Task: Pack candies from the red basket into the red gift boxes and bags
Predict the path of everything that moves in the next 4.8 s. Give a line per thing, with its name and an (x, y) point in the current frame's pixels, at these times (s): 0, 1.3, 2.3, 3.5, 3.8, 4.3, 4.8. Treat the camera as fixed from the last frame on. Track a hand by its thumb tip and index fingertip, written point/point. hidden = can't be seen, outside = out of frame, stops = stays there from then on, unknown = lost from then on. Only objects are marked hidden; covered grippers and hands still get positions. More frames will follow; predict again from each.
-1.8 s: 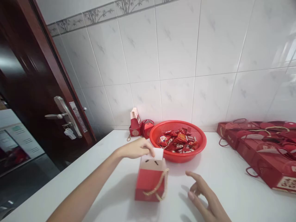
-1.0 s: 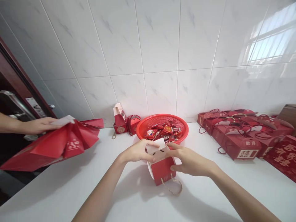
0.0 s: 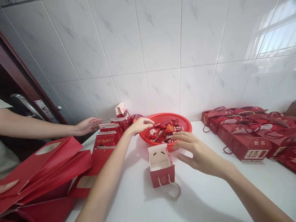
handful of red wrapped candies: hidden hidden hidden (170, 123) (168, 122) (166, 127) (164, 126)
left hand: (154, 127)/(155, 126) (169, 131)/(168, 129) (158, 125)/(157, 118) (160, 126)/(158, 124) (162, 129)/(160, 126) stops
right hand: (175, 154)/(170, 153) (183, 141)/(181, 144) (174, 136)/(170, 126) (168, 123)/(168, 121) (170, 123)/(169, 119) (167, 132)/(159, 127) (162, 127)/(162, 119)

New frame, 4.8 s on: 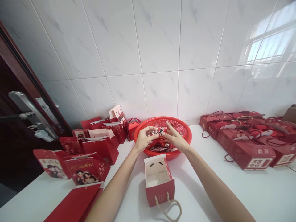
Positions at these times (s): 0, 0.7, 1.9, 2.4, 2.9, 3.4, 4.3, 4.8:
handful of red wrapped candies: (163, 131) (169, 128) (171, 130) (171, 131) (168, 131) (170, 130) stops
left hand: (161, 136)/(156, 131) (156, 132)/(157, 129) (157, 127)/(158, 123) (159, 126)/(158, 122) (158, 123)/(156, 123) (157, 125)/(155, 124) (157, 149)/(157, 148) (154, 151)/(155, 148)
right hand: (161, 133)/(160, 124) (171, 127)/(172, 127) (171, 124)/(173, 126) (169, 125)/(171, 126) (163, 130)/(166, 131) (167, 125)/(170, 128) stops

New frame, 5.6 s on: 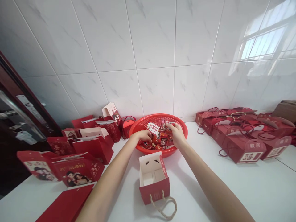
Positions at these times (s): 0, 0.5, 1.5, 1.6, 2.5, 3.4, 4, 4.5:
left hand: (154, 143)/(150, 141) (155, 150)/(154, 148) (155, 146)/(157, 142) (156, 139)/(159, 134) (156, 125)/(156, 124) (156, 126)/(159, 119) (156, 134)/(159, 136) (147, 143)/(153, 141)

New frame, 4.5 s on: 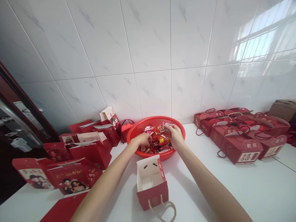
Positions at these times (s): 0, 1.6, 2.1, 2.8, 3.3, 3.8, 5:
red gift box with tan rope handles: (152, 185) (152, 185) (152, 185) (152, 185) (152, 185) (152, 185) (159, 189)
handful of red wrapped candies: (166, 128) (154, 143) (150, 151) (151, 179) (146, 167) (149, 179) hidden
left hand: (145, 146)/(152, 144) (145, 164)/(151, 167) unknown
right hand: (164, 124)/(167, 127) (152, 142)/(153, 143) (148, 154)/(146, 155) (148, 152)/(143, 154) (149, 160)/(146, 160) (156, 154)/(153, 159) (170, 175)/(168, 169)

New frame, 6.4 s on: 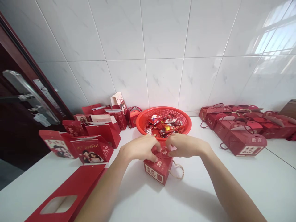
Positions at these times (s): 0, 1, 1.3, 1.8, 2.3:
red gift box with tan rope handles: (159, 166) (162, 170) (168, 169) (183, 172) (188, 163)
left hand: (156, 162)/(158, 157) (165, 172)/(157, 155) (171, 169)/(164, 154) (174, 158)/(180, 140) (175, 132)/(178, 126)
right hand: (172, 154)/(178, 153) (175, 168)/(179, 163) (185, 163)/(184, 157) (192, 146)/(192, 142) (192, 144)/(191, 141)

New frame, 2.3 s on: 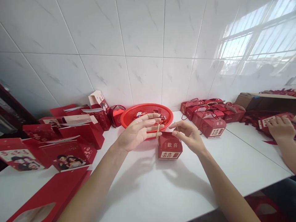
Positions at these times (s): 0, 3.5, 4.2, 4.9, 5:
red gift box with tan rope handles: (170, 147) (229, 124) stops
red gift bag with a window: (49, 199) hidden (125, 207) (152, 151) (153, 146)
right hand: (172, 131)/(171, 129) (149, 193)/(144, 193) (149, 170)/(148, 168) (157, 125)/(159, 133) (153, 124)/(157, 132)

